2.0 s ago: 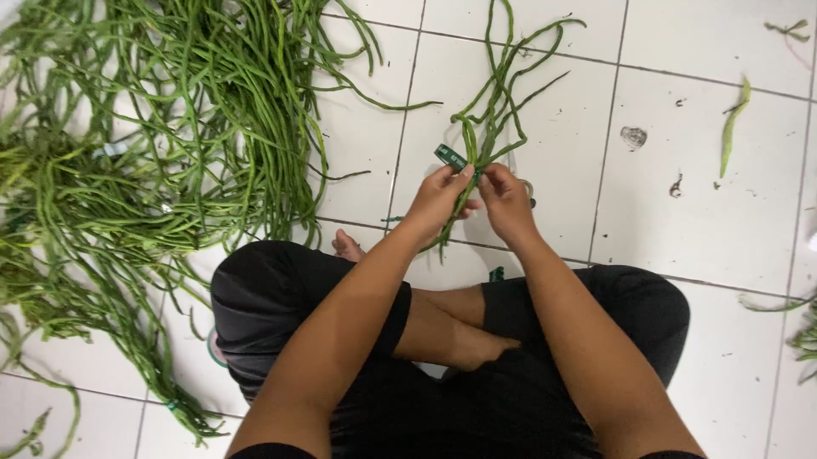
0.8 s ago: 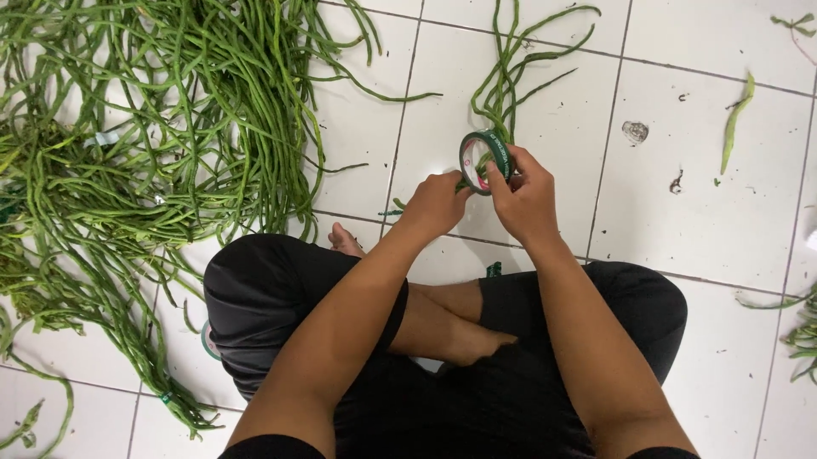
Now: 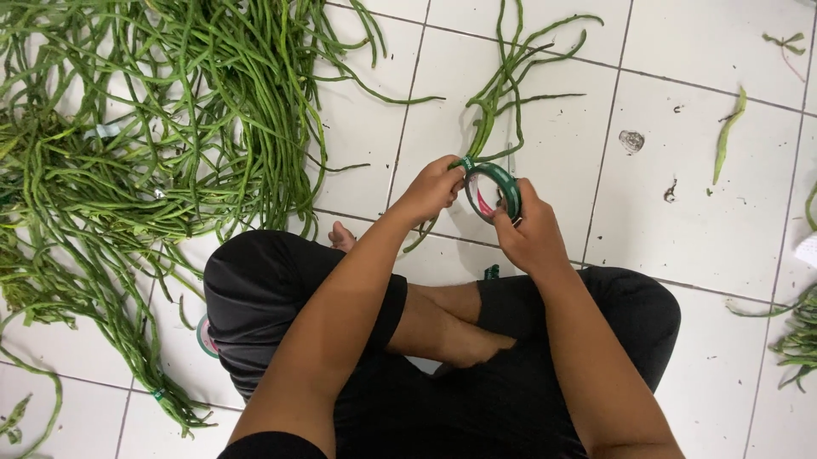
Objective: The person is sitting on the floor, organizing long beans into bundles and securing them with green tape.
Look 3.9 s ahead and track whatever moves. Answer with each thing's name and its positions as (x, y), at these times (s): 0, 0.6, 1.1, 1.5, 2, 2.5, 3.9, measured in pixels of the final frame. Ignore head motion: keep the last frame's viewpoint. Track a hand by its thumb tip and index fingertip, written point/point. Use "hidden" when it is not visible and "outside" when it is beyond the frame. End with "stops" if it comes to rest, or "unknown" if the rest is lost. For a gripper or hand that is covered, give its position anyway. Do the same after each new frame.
taped bundle of long beans: (488, 117) (494, 117) (493, 116) (494, 114) (502, 114) (506, 120) (512, 156)
green tape roll: (493, 194) (496, 193) (484, 192) (481, 187) (471, 189) (464, 215) (464, 260)
small scissors: (524, 185) (524, 185) (524, 185) (524, 185) (524, 185) (518, 186) (517, 233)
left hand: (461, 169)/(468, 176) (480, 176)/(469, 170) (464, 169)/(456, 170) (477, 174)/(467, 166) (467, 169)/(469, 165) (467, 179)/(467, 179) (473, 218)/(477, 215)
right hand: (502, 207)/(504, 206) (483, 193)/(476, 191) (473, 192)/(468, 185) (482, 194)/(469, 183) (470, 203)/(464, 187) (518, 196)/(528, 191) (515, 237)/(517, 232)

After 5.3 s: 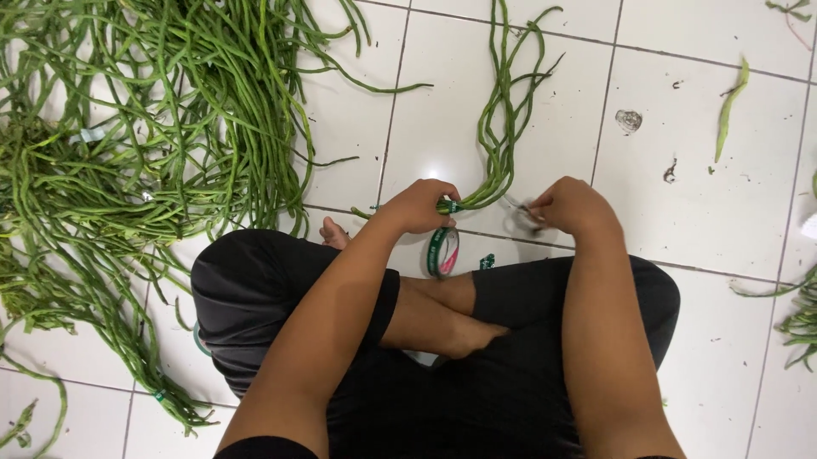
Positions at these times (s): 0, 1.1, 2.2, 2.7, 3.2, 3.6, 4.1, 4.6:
taped bundle of long beans: (499, 147) (490, 116) (228, 119) outside (108, 336) (116, 335) (96, 341) (96, 341)
green tape roll: (442, 252) (474, 189) (484, 195) (478, 208) (470, 212) (471, 211) (472, 206) (459, 194)
left hand: (452, 224)/(457, 204) (453, 180)/(463, 169) (280, 117)/(321, 141) (9, 264)/(56, 272) (202, 361)/(179, 375) (203, 354)/(185, 356) (187, 323)/(125, 331) (351, 136)/(312, 119)
right hand: (539, 213)/(535, 211) (462, 186)/(461, 181) (482, 169)/(482, 168) (481, 180)/(478, 178) (472, 186)/(467, 186) (472, 185)/(468, 184) (470, 186)/(468, 183) (454, 194)/(450, 186)

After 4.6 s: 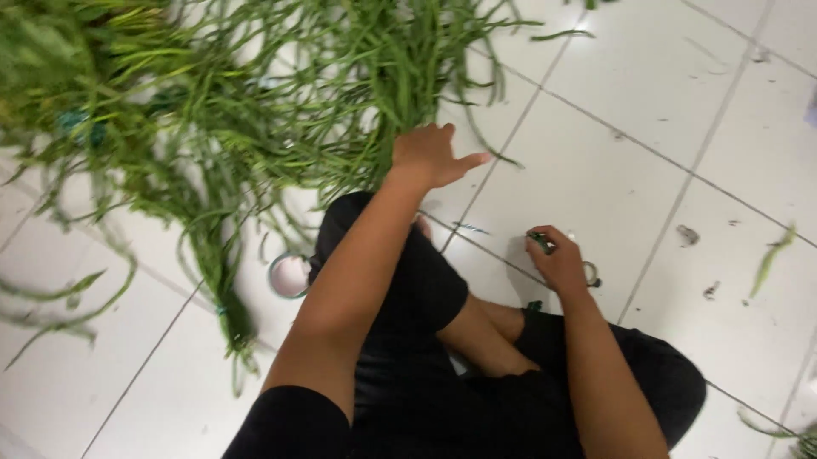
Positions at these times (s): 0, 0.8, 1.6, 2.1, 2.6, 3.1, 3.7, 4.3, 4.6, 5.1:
green tape roll: (543, 244) (543, 247) (555, 260) stops
loose bunch of long beans: hidden hidden (568, 153) (556, 160) (603, 190) (676, 196) (632, 200) (554, 196) (545, 210) (506, 239)
left hand: (487, 156)/(447, 130) (440, 114)/(397, 111) (530, 152)/(535, 142) (561, 170)/(554, 156) (533, 242)/(531, 241) (440, 129)/(418, 115) (438, 116)/(431, 112) (560, 197)/(549, 185) (532, 174)/(520, 171) (493, 185)/(497, 190)
right hand: (532, 242)/(530, 234) (533, 245)/(533, 225) (530, 244)/(527, 225) (541, 231)/(536, 226) (579, 216)/(570, 215) (627, 215)/(626, 200) (590, 218)/(593, 204) (562, 236)/(537, 226) (553, 257)/(530, 251) (537, 282)/(524, 289)

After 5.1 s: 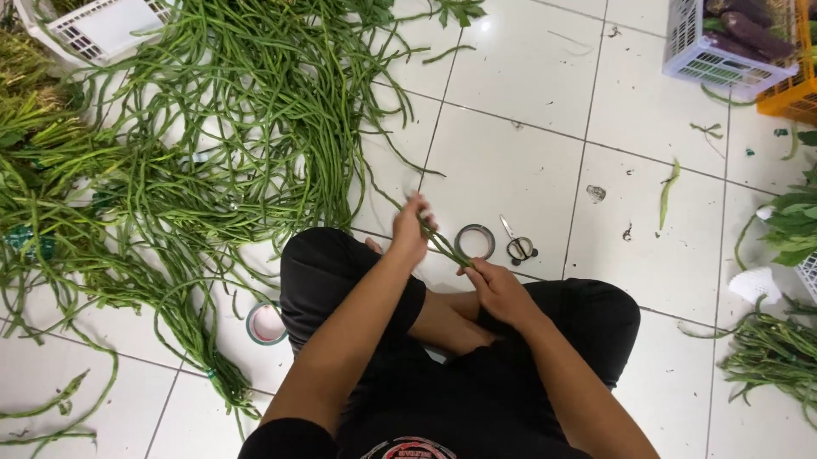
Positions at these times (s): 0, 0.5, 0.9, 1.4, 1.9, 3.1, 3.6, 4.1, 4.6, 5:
loose bunch of long beans: (437, 238) (484, 209) (489, 215) (482, 210) (480, 207) (456, 237) (442, 257) (488, 219) stops
left hand: (414, 193)/(420, 196) (425, 158)/(399, 151) (345, 198)/(339, 207) (354, 185)/(331, 173) (415, 195)/(410, 185) (467, 214)/(464, 218) (397, 183)/(408, 193) (416, 168)/(390, 162) (353, 196)/(324, 193) (342, 197)/(342, 204)
right hand: (470, 269)/(462, 279) (489, 253)/(476, 244) (481, 260)/(471, 257) (477, 254)/(467, 249) (474, 242)/(464, 239) (460, 267)/(460, 271) (478, 296)/(480, 305) (488, 250)/(476, 247) stops

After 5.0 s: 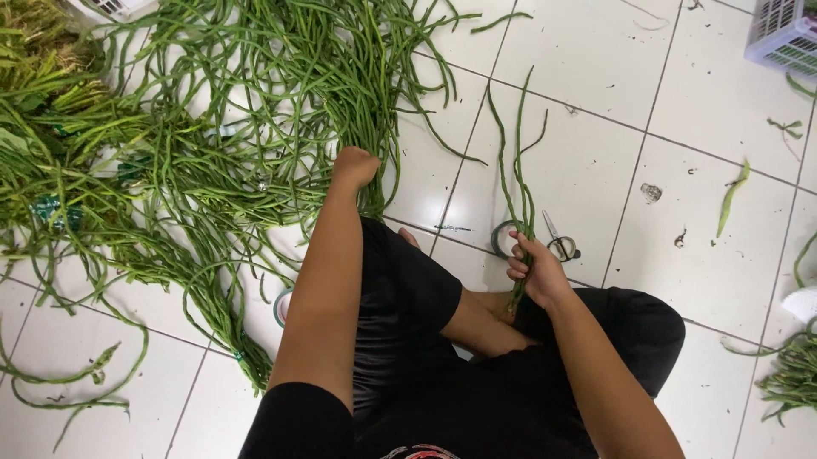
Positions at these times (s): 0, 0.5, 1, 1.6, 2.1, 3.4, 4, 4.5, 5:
loose bunch of long beans: (521, 198) (515, 194) (506, 207) (484, 238) (524, 159) (496, 180) (498, 180) (497, 178) (497, 188)
left hand: (368, 163)/(368, 170) (472, 207)/(466, 204) (503, 212)/(493, 215) (404, 152)/(415, 158) (462, 82)/(444, 81) (361, 155)/(352, 148) (365, 126)/(361, 131) (421, 153)/(416, 156) (505, 247)/(498, 247)
right hand: (521, 234)/(511, 233) (516, 219)/(505, 229) (509, 224)/(499, 234) (532, 283)/(523, 288) (523, 224)/(512, 217) (503, 226)/(493, 226) (505, 224)/(495, 225) (505, 219)/(494, 221) (502, 215)/(493, 219)

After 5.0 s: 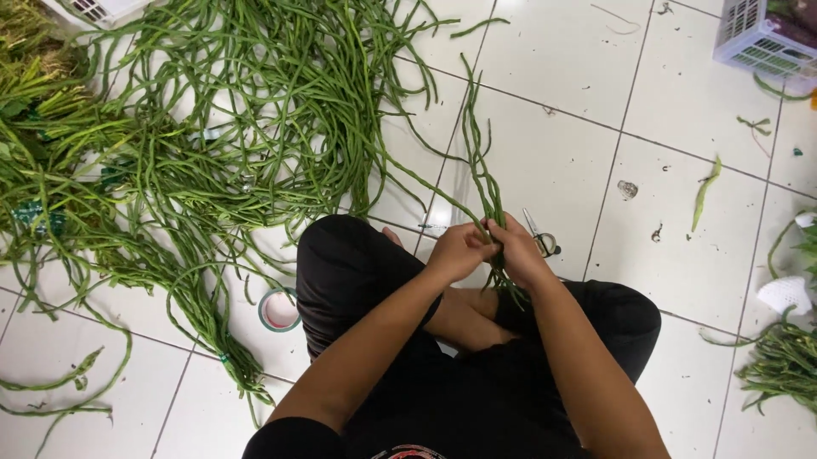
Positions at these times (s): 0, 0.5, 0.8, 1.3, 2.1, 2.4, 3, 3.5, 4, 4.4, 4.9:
green tape roll: (496, 237) (496, 237) (496, 237) (496, 237) (496, 237) (497, 238) (486, 233) stops
loose bunch of long beans: (486, 191) (493, 216) (489, 248) (511, 215) (495, 173) (487, 157) (489, 161) (495, 167) (496, 168) (502, 170) (511, 177)
left hand: (496, 250)/(488, 250) (481, 233)/(471, 252) (488, 209)/(493, 221) (497, 94)/(497, 103) (491, 219)/(487, 220) (470, 201)/(467, 207) (479, 206)/(468, 213) (485, 223)/(477, 215) (479, 220)/(479, 221) (484, 217)/(479, 225) (492, 225)/(484, 234)
right hand: (492, 218)/(483, 222) (497, 255)/(495, 265) (500, 285)/(499, 293) (513, 284)/(507, 285) (467, 242)/(471, 218) (495, 238)/(495, 234) (488, 256)/(493, 245) (486, 260)/(488, 249) (482, 259)/(485, 250) (484, 241)/(488, 249) (489, 242)/(492, 222)

